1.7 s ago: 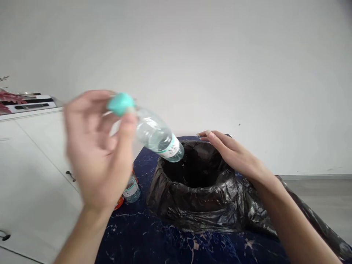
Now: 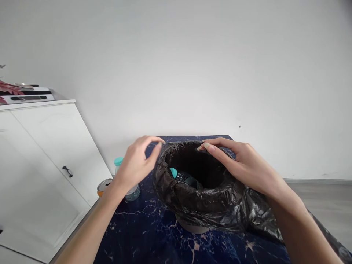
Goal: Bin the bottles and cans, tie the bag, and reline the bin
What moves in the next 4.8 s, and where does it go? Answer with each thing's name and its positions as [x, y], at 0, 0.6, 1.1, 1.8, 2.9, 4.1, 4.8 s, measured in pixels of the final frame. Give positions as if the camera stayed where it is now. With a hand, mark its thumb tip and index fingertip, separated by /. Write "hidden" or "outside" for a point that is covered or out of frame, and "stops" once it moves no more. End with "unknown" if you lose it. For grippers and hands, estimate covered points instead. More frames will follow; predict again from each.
clear plastic bottle with teal cap: [130, 188] [131, 179] [152, 172] [198, 159] [193, 165] [193, 161] [193, 161]
orange soda can: [129, 170] [129, 170] [129, 170] [129, 170] [129, 170] [131, 176] [177, 135]
left hand: [161, 145]/[164, 143] [127, 159]/[128, 152] unknown
right hand: [207, 147]/[200, 149] [207, 147]/[202, 149] [212, 141]/[207, 143] [216, 137]/[213, 136] [209, 146]/[205, 147] [206, 148]/[203, 149] [210, 146]/[204, 146]

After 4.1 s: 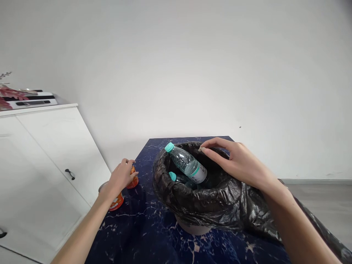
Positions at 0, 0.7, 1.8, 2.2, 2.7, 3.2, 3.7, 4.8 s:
orange soda can: [131, 177] [174, 137] [208, 182] [208, 182] [208, 182] hidden hidden hidden
orange soda can: [113, 199] [113, 199] [113, 199] [109, 192] hidden [206, 166] [201, 175] [201, 175]
black plastic trash bag: [197, 191] [197, 191] [197, 191] [197, 191] [197, 191] [197, 191] [197, 191] [198, 165]
left hand: [136, 171]/[135, 163] [165, 136]/[153, 90] [123, 178]/[102, 168] [117, 181]/[96, 178] [168, 145]/[146, 111] [218, 178]/[210, 150] [160, 140]/[157, 140] [147, 134]/[135, 130]
right hand: [203, 149]/[200, 150] [207, 147]/[202, 147] [211, 148]/[205, 147] [209, 149]/[203, 149] [210, 147]/[205, 146] [222, 140]/[217, 138] [223, 138]/[219, 138] [241, 128]/[250, 119]

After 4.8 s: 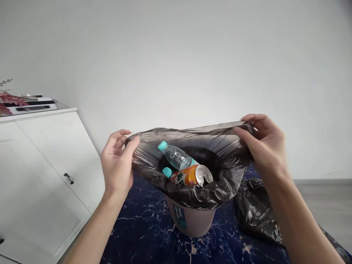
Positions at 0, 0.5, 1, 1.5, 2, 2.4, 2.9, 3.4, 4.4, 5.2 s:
black plastic trash bag: [191, 167] [195, 171] [194, 172] [193, 159] [190, 166] [190, 169] [176, 169] [178, 167] [179, 170] [180, 171]
left hand: [142, 138]/[131, 134] [118, 160]/[120, 160] [167, 153]/[161, 132] [141, 131]/[143, 139] [177, 137]/[180, 154] [192, 160]/[188, 169] [164, 124]/[167, 133] [183, 143]/[168, 166] [189, 144]/[166, 109] [173, 154]/[177, 157]
right hand: [233, 130]/[241, 122] [243, 133]/[249, 128] [224, 164]/[207, 131] [241, 124]/[228, 126] [218, 135]/[215, 138] [195, 124]/[197, 138] [181, 133]/[184, 141] [175, 125]/[181, 144] [165, 137]/[160, 139] [187, 153]/[181, 156]

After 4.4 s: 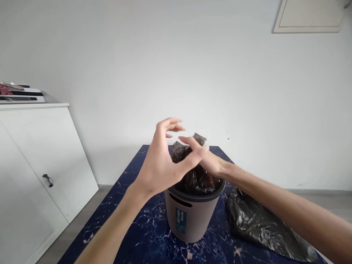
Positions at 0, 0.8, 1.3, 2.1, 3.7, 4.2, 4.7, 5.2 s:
black plastic trash bag: [195, 173] [192, 175] [191, 172] [188, 173] hidden hidden [242, 165] [243, 164]
left hand: [205, 151]/[184, 120] [180, 159]/[184, 162] [178, 136]/[190, 151] [183, 140]/[179, 147] [157, 186]/[158, 192] [158, 186]/[159, 192] stops
right hand: [178, 143]/[169, 145] [195, 159]/[190, 162] [199, 148]/[192, 151] [198, 160]/[195, 160] unknown

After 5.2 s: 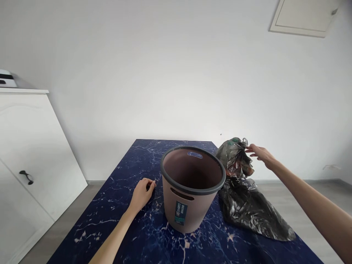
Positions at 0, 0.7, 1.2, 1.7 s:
black plastic trash bag: [235, 158] [232, 161] [229, 163] [230, 165]
right hand: [249, 146]/[245, 150] [235, 150]/[233, 155] [236, 148]/[235, 155] [244, 164]/[247, 166]

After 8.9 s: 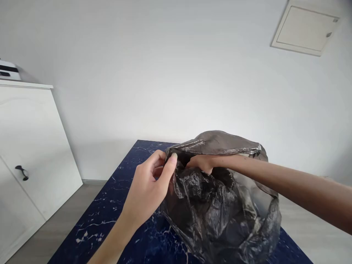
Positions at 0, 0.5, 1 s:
black plastic trash bag: [221, 197] [219, 189] [217, 185]
left hand: [179, 156]/[169, 177] [170, 159]/[160, 151] [181, 154]/[178, 156]

